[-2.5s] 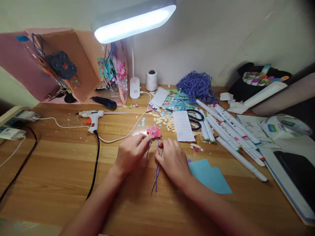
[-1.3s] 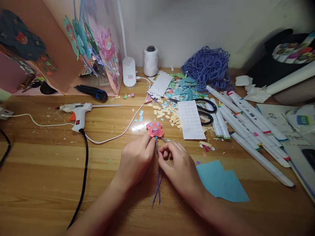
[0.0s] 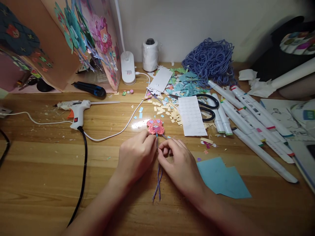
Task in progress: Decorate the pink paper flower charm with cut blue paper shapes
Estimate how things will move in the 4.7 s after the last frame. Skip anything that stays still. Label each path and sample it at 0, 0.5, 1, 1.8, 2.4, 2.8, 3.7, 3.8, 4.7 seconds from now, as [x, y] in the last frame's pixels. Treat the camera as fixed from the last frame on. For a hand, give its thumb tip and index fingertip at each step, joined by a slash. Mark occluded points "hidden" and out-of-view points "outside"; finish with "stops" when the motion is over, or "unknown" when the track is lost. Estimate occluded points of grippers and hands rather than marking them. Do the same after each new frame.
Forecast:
left hand: [153, 139]/[153, 143] [154, 139]/[155, 140] [155, 142]/[151, 151] [157, 144]/[158, 149] [157, 144]/[158, 149] [156, 143]/[157, 146] [155, 143]/[157, 145] [155, 142]/[157, 145] [154, 141]/[156, 141]
right hand: [163, 151]/[161, 153] [162, 150]/[161, 153] [161, 150]/[161, 153] [165, 143]/[158, 138] [163, 140]/[158, 136] [161, 138]/[158, 137] stops

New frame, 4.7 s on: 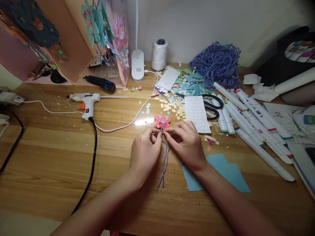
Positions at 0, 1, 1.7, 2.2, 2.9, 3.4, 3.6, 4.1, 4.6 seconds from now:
left hand: [161, 134]/[162, 135] [161, 134]/[162, 136] [159, 132]/[158, 135] [157, 131]/[156, 137] [152, 127]/[147, 138] [118, 133]/[127, 141] [153, 133]/[153, 136] [194, 182]/[168, 191] outside/[184, 229]
right hand: [167, 132]/[164, 133] [166, 132]/[164, 133] [165, 132]/[158, 128] [164, 132]/[159, 128] [165, 131]/[159, 128] [166, 131]/[159, 128] [173, 127]/[165, 124] [217, 163]/[217, 157] [221, 143]/[216, 143]

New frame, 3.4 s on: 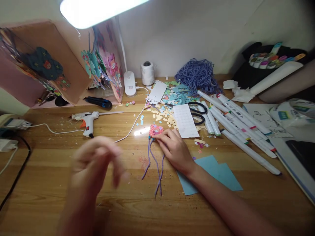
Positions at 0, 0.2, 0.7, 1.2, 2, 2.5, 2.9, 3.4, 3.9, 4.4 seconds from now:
white hot glue gun: [89, 120] [89, 120] [89, 120] [89, 120] [89, 120] [89, 120] [89, 120] [89, 120] [85, 124] [168, 162]
left hand: [112, 148]/[122, 153] [146, 143]/[147, 146] [180, 183]/[161, 195] outside/[177, 229] [175, 185]/[166, 190] [168, 181]/[167, 187] [122, 172]/[126, 184] [89, 143]/[85, 144] [85, 133]/[81, 138] [172, 211]/[167, 202]
right hand: [159, 140]/[153, 138] [163, 136]/[156, 134] [209, 165]/[207, 160] [208, 146]/[204, 146] [206, 133]/[206, 136] [203, 149]/[205, 152] [200, 147]/[201, 147] [155, 164]/[151, 171] [139, 168]/[135, 171] [163, 181]/[147, 180]

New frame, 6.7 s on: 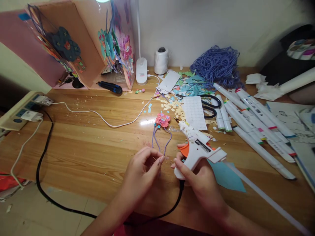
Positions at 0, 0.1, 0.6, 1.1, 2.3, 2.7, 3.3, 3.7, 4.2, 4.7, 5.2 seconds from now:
white hot glue gun: [197, 147] [199, 148] [190, 163] [192, 164] [186, 160] [100, 103] stops
tiny cut paper piece: [165, 157] [155, 148] [147, 139] [147, 139] [132, 139] [31, 165] [126, 154] [158, 172] [188, 153] [167, 125] [164, 128]
left hand: [163, 157]/[163, 161] [155, 148]/[156, 152] [145, 140]/[146, 141] [146, 140]/[147, 143] [130, 142]/[130, 144] [30, 170]/[36, 169] [124, 153]/[128, 159] [159, 173]/[159, 180] [178, 161]/[179, 163] [183, 166]/[172, 146] [179, 169]/[170, 150]
right hand: [175, 157]/[177, 149] [180, 157]/[176, 156] [174, 173]/[176, 178] [176, 175]/[179, 183] [172, 173]/[168, 167] [81, 103]/[77, 108] [122, 142]/[125, 142] [158, 171]/[158, 168] [182, 146]/[187, 150] [168, 125]/[170, 129] [164, 124]/[169, 128]

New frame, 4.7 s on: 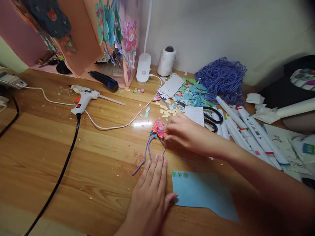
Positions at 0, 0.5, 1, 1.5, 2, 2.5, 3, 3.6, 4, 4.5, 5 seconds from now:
tiny cut paper piece: [165, 136] [161, 139] [160, 139] [159, 139] [160, 140] [159, 141] [160, 140] [161, 139] [160, 140] stops
left hand: [178, 190]/[167, 162] [173, 192]/[165, 166] [173, 191]/[165, 166] [169, 189]/[165, 165] stops
right hand: [166, 136]/[168, 141] [161, 135]/[166, 140] [160, 135]/[165, 139] [162, 135]/[162, 137] [171, 146]/[162, 144] [163, 145]/[162, 142] [163, 142]/[163, 142] [166, 142]/[164, 141] [167, 144]/[163, 143] [164, 143]/[160, 143] [165, 144]/[160, 144]

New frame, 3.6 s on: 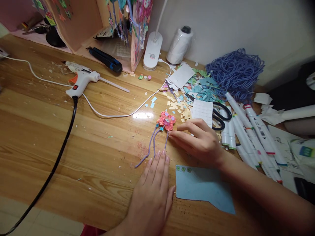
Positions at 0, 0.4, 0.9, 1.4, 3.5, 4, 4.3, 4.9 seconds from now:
blue paper sheet: [204, 186] [204, 186] [204, 186] [204, 186] [207, 194] [218, 183] [206, 181] [198, 170]
black-handled scissors: [217, 113] [217, 113] [217, 113] [217, 113] [217, 113] [217, 113] [217, 113] [296, 136]
left hand: [173, 183]/[169, 159] [173, 183]/[169, 160] [173, 182]/[169, 160] [173, 182]/[169, 159] [201, 205]/[192, 174] [247, 178]/[223, 163] [230, 167]/[214, 160] [219, 152]/[206, 152]
right hand: [174, 135]/[172, 135] [174, 138]/[170, 137] [172, 136]/[167, 136] [172, 137]/[167, 137] [206, 186]/[213, 178] [255, 164]/[238, 163] [231, 123]/[229, 116] [266, 134]/[264, 152]

